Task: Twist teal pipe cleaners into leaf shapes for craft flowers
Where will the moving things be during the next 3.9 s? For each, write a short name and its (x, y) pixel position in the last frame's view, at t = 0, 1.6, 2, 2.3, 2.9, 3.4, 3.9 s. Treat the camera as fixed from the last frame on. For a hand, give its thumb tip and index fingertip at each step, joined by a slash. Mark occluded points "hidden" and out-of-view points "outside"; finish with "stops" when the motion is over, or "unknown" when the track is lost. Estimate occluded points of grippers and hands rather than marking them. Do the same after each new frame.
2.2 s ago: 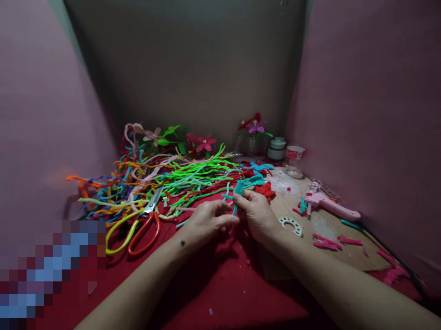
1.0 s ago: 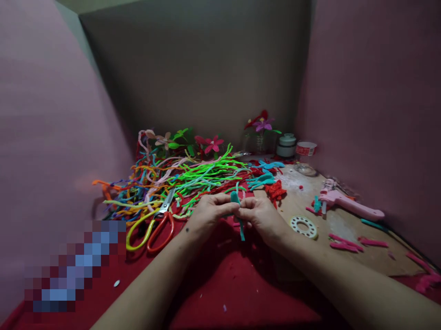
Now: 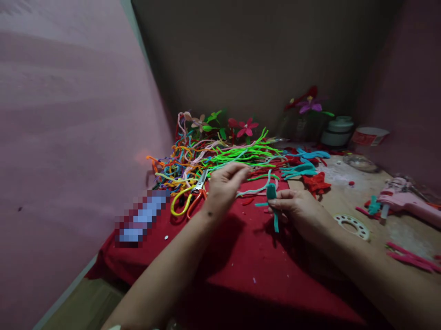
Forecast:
teal pipe cleaner leaf: (272, 195) (281, 180) (282, 182) (280, 185) (275, 187) (273, 187) (270, 190)
scissors with yellow and red handles: (193, 193) (229, 203) (241, 207) (243, 208) (204, 195) (205, 186) (195, 195)
left hand: (248, 172)/(250, 174) (233, 206)/(239, 195) (241, 208)/(249, 195) (242, 210)/(255, 197) (211, 198)/(209, 200) (215, 195)/(211, 192) (269, 193)/(273, 202)
right hand: (268, 201)/(274, 207) (280, 187)/(286, 187) (282, 195)/(287, 192) (278, 194)/(280, 190) (273, 196)/(275, 195) (268, 196)/(271, 199) (264, 200)/(266, 204)

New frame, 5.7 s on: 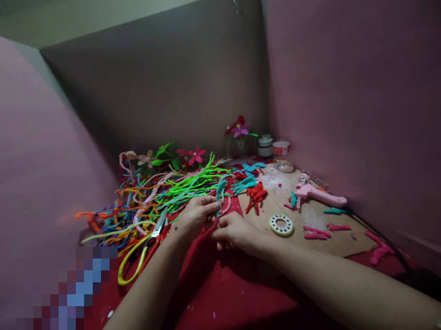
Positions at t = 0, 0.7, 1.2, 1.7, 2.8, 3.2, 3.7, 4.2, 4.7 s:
teal pipe cleaner leaf: (220, 191) (239, 178) hidden hidden hidden hidden hidden hidden hidden
left hand: (223, 202)/(219, 209) (236, 184)/(237, 187) (238, 185)/(237, 187) (253, 189)/(247, 194) (232, 205)/(234, 209) (225, 225)/(227, 229) stops
right hand: (214, 240)/(218, 244) (214, 249)/(210, 254) (214, 249)/(211, 254) (216, 251)/(209, 253) (217, 251)/(214, 258) (204, 255)/(211, 262) (203, 254)/(212, 262) (206, 258)/(219, 265) (205, 261)/(217, 269)

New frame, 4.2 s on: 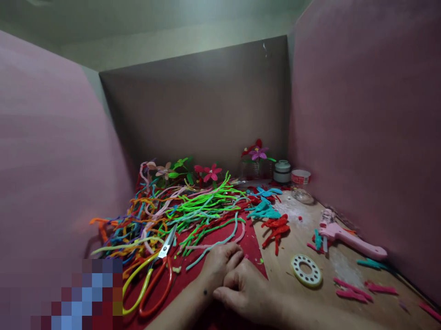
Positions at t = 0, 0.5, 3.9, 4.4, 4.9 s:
long teal pipe cleaner: hidden hidden (121, 173) (125, 171) (131, 140)
light blue pipe cleaner: hidden hidden (79, 153) (35, 138) (35, 144)
left hand: (242, 255)/(245, 263) (243, 255)/(245, 263) (111, 148)/(118, 148) (91, 139)/(101, 140) (113, 139)/(119, 142)

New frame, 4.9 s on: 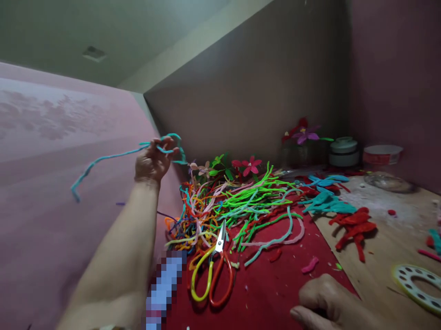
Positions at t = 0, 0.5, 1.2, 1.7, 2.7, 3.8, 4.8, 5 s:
long teal pipe cleaner: (175, 141) (301, 231) (314, 262) (304, 257) (322, 280) (342, 281) (269, 303) (274, 306)
light blue pipe cleaner: (114, 156) (226, 227) (257, 218) (286, 255) stops
left hand: (161, 143)/(167, 145) (287, 239)/(291, 242) (259, 229)/(255, 240) (305, 264)/(306, 258) (308, 324)/outside outside (305, 291)/(309, 304) (307, 298)/(310, 309)
right hand: (294, 312)/outside (309, 229)/(293, 233) (305, 229)/(300, 236) (303, 240)/(299, 246) (325, 199)/(332, 205) (353, 192)/(375, 195) (373, 263)/(341, 246) (394, 289)/(359, 282)

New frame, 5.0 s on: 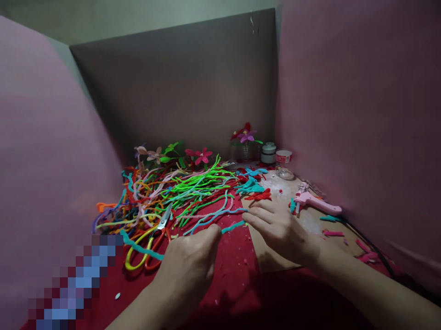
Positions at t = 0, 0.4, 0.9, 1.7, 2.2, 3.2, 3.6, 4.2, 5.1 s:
long teal pipe cleaner: (189, 249) (233, 247) (241, 234) (239, 231) (223, 235) (214, 231) (211, 230) (227, 225) (221, 231)
light blue pipe cleaner: (210, 219) (210, 219) (210, 219) (210, 219) (210, 219) (209, 171) (183, 160) (222, 226) (221, 226)
left hand: (213, 241)/(216, 249) (218, 258)/(214, 276) (232, 248)/(238, 252) (205, 255)/(200, 271) unknown
right hand: (254, 224)/(242, 224) (264, 240)/(252, 240) (251, 221)/(240, 226) (275, 194)/(279, 199) (258, 214)/(256, 212) (242, 224)/(236, 216) (215, 233)/(208, 232) (235, 198)/(233, 204) (254, 200)/(254, 202)

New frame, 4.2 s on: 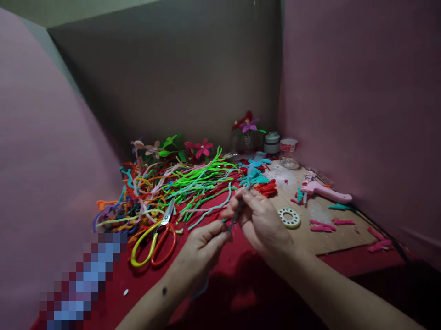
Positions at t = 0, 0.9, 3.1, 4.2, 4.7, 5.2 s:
long teal pipe cleaner: (234, 218) (227, 224) (212, 220) stops
light blue pipe cleaner: (230, 220) (227, 218) (148, 173) (153, 182) stops
teal pipe cleaner with kinked end: (127, 183) (127, 183) (127, 183) (118, 182) (90, 150) (223, 205)
left hand: (234, 234)/(228, 246) (199, 239)/(198, 245) (145, 196)/(148, 202) (109, 181)/(111, 186) (99, 168)/(106, 170) (208, 236)/(202, 254)
right hand: (241, 189)/(240, 196) (259, 190)/(260, 193) (201, 239)/(205, 248) (199, 247)/(204, 256) (187, 232)/(189, 237) (245, 163)/(241, 170)

